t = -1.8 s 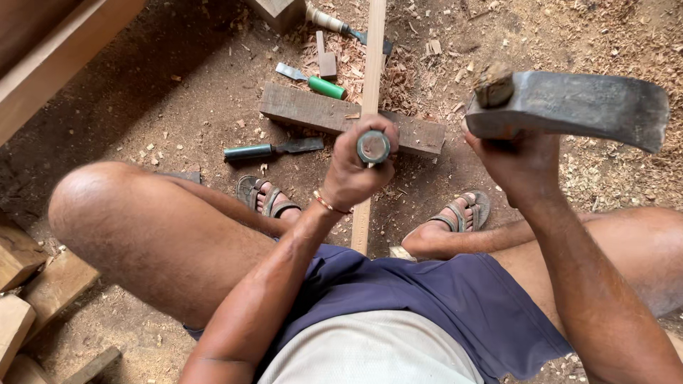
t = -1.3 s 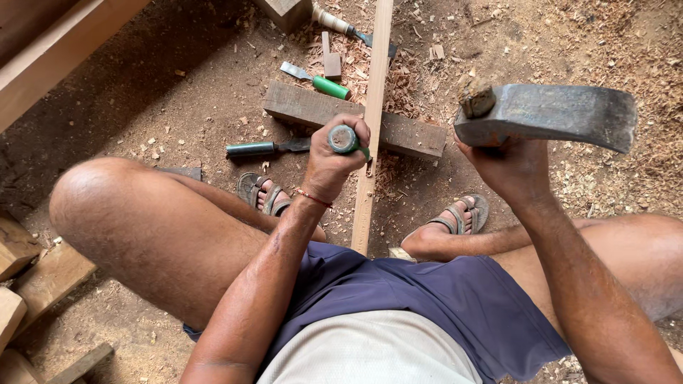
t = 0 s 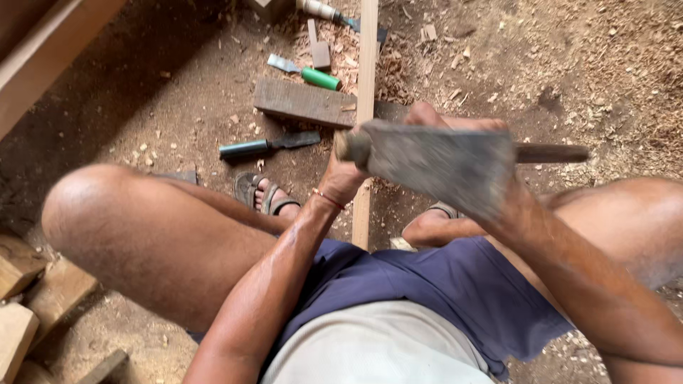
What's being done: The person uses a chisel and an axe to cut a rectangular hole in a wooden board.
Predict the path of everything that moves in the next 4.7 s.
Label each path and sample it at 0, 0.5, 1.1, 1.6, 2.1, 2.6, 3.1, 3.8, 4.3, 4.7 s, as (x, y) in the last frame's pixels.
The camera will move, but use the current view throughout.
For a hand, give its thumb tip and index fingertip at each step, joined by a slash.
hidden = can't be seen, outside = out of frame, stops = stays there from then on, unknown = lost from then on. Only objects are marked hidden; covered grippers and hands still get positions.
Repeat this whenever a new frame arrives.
axe (adze) with dark handle: (454, 160) (476, 128) (486, 113) (487, 113) (489, 98) (487, 101) (485, 103) (486, 106) (479, 100) (490, 96)
narrow chisel with green handle: (359, 131) (363, 102) (357, 107) (372, 120) (379, 95) (354, 132) (373, 188) (378, 150) (369, 120) (341, 115)
left hand: (387, 165)/(384, 148) (397, 82)/(383, 79) (386, 68)/(372, 73) (393, 74)/(381, 74) (411, 64)/(389, 61) (391, 120)/(368, 104) (416, 175)/(396, 168) (404, 137)/(395, 134) (392, 85)/(384, 80) (362, 78)/(348, 66)
right hand: (397, 152)/(417, 148) (424, 123)/(433, 121) (443, 106)/(446, 111) (446, 103)/(449, 106) (442, 99)/(446, 103) (441, 100)/(445, 106) (438, 104)/(443, 108) (436, 101)/(440, 104) (436, 96)/(438, 97) (440, 100)/(444, 101)

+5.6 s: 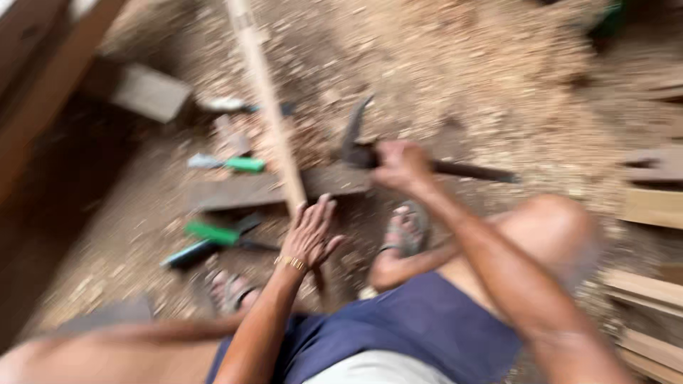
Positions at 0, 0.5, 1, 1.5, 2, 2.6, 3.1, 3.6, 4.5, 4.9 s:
axe (adze) with dark handle: (403, 162) (466, 180) (481, 174) (481, 174) (481, 174) (481, 174) (481, 174) (481, 174) (447, 174) (418, 174)
long narrow wooden board: (275, 133) (275, 133) (275, 133) (275, 133) (286, 140) (309, 120) (306, 130) (295, 122) (302, 132) (301, 141)
left hand: (339, 239)/(326, 201) (318, 201)/(291, 174) (313, 204)/(304, 173) (111, 243)/(107, 234) (249, 279)/(251, 273) (287, 268)/(291, 265) (285, 268)/(290, 265) (132, 289)/(137, 278) (331, 236)/(314, 215) (325, 219)/(311, 211)
right hand: (374, 172)/(373, 153) (444, 172)/(445, 170) (414, 170)/(411, 149) (356, 184)/(356, 184) (325, 203)/(323, 209) (325, 218)/(343, 209) (316, 219)/(331, 202) (351, 168)/(364, 159) (453, 126)/(462, 121) (378, 160)/(392, 151)

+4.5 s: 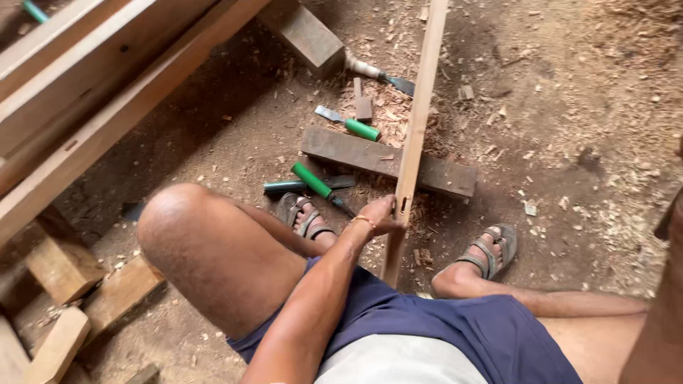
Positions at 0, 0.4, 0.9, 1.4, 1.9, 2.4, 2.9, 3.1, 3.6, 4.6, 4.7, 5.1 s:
axe (adze) with dark handle: (576, 211) (566, 191) (552, 162) (549, 159) (547, 158) (543, 158) (545, 159) (546, 158) (540, 159) (504, 207) (539, 207) (498, 206)
narrow chisel with green handle: (323, 190) (323, 190) (325, 190) (369, 159) (412, 163) (419, 176) (418, 178) (418, 179) (437, 191) (416, 207) (422, 204) (414, 212)
left hand: (404, 227)/(394, 202) (407, 209)/(394, 197) (324, 177)/(305, 184) (381, 156)/(371, 152) (444, 171)/(430, 160) (441, 196)/(432, 180) (444, 192)/(434, 180) (443, 193)/(434, 181) (456, 204)/(452, 189) (445, 219)/(434, 204) (444, 218)/(434, 203) (438, 228)/(437, 209)
right hand: (632, 157)/(638, 159) (516, 166)/(534, 162) (513, 145)/(518, 145) (505, 145)/(509, 146) (502, 144)/(507, 145) (500, 144)/(506, 144) (503, 143)/(511, 144) (506, 143)/(513, 143) (500, 145)/(508, 145) (473, 207)/(471, 195) (473, 213)/(472, 201) (468, 215)/(471, 202)

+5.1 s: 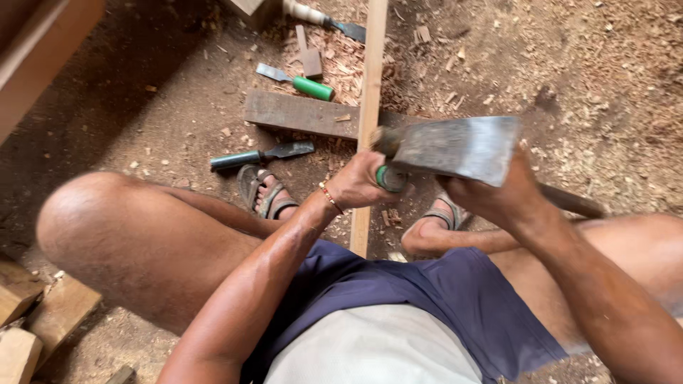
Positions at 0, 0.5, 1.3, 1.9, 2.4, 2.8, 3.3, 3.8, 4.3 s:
axe (adze) with dark handle: (475, 160) (468, 171) (509, 147) (511, 134) (517, 134) (516, 133) (514, 138) (510, 150) (500, 155)
narrow chisel with green handle: (384, 177) (380, 178) (382, 146) (378, 120) (386, 129) (385, 129) (398, 139) (392, 142) (393, 156)
left hand: (412, 191)/(408, 170) (402, 196)/(395, 187) (415, 160)/(399, 150) (412, 133)/(395, 124) (410, 144)/(400, 133) (409, 145)/(401, 132) (418, 154)/(416, 138) (413, 154)/(408, 140) (414, 167)/(412, 148)
right hand: (442, 173)/(444, 159) (438, 180)/(444, 165) (450, 134)/(456, 125) (455, 127)/(458, 122) (458, 125)/(460, 120) (457, 125)/(459, 121) (454, 129)/(457, 124) (441, 141)/(451, 139) (457, 166)/(462, 145)

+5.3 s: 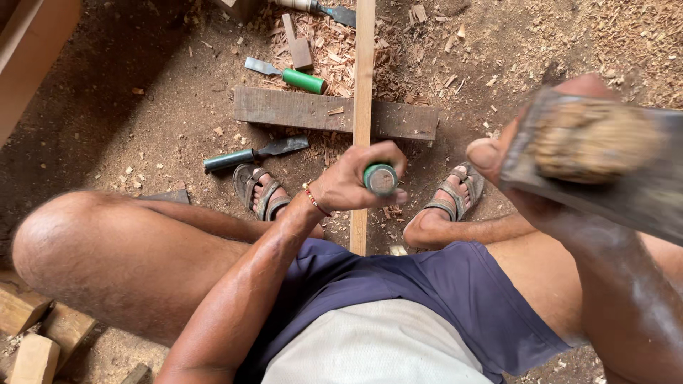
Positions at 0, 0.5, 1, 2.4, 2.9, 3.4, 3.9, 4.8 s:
axe (adze) with dark handle: (582, 160) (493, 183) (572, 102) (568, 110) (479, 157) (472, 147) (471, 158) (457, 178)
narrow chisel with green handle: (377, 179) (376, 181) (373, 153) (363, 144) (373, 165) (375, 173) (374, 179) (367, 180)
left hand: (401, 195)/(393, 175) (396, 191)/(400, 173) (400, 170)/(389, 155) (393, 158)/(380, 150) (399, 179)/(401, 150) (400, 194)/(397, 176) (402, 189)/(394, 160) (387, 185)/(391, 163)
right hand: (469, 163)/(495, 135) (416, 201)/(433, 154) (485, 146)/(518, 104) (481, 142)/(513, 124) (449, 155)/(465, 134) (454, 161)/(461, 136) (432, 164)/(422, 150) (414, 186)/(422, 150)

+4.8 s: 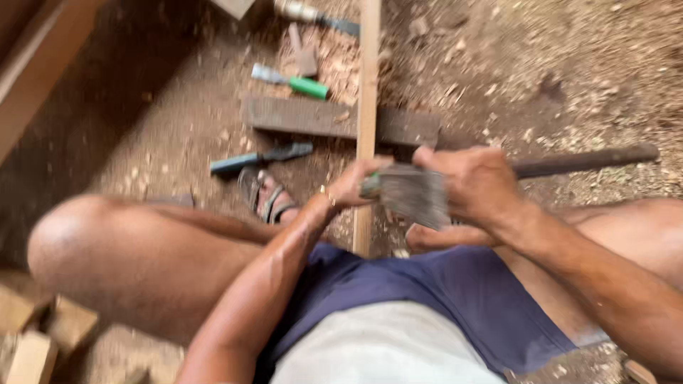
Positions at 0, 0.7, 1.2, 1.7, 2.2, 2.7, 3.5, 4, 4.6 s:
axe (adze) with dark handle: (459, 183) (496, 131) (496, 122) (497, 119) (497, 122) (508, 119) (498, 126) (511, 169) (600, 147)
narrow chisel with green handle: (371, 187) (344, 117) (367, 131) (361, 134) (400, 149) (410, 162) (409, 169) (401, 181) (411, 177)
left hand: (391, 191)/(395, 170) (393, 121)/(370, 113) (403, 141)/(384, 137) (399, 143)/(380, 139) (430, 168)/(420, 147) (427, 180)/(427, 155) (422, 191)/(424, 166) (411, 199)/(423, 175) (431, 197)/(428, 177)
right hand: (417, 191)/(425, 156) (448, 127)/(452, 125) (444, 119)/(455, 122) (442, 118)/(453, 121) (443, 124)/(452, 124) (451, 119)/(462, 122) (447, 125)/(459, 126) (469, 149)/(488, 150) (549, 128)/(575, 144)

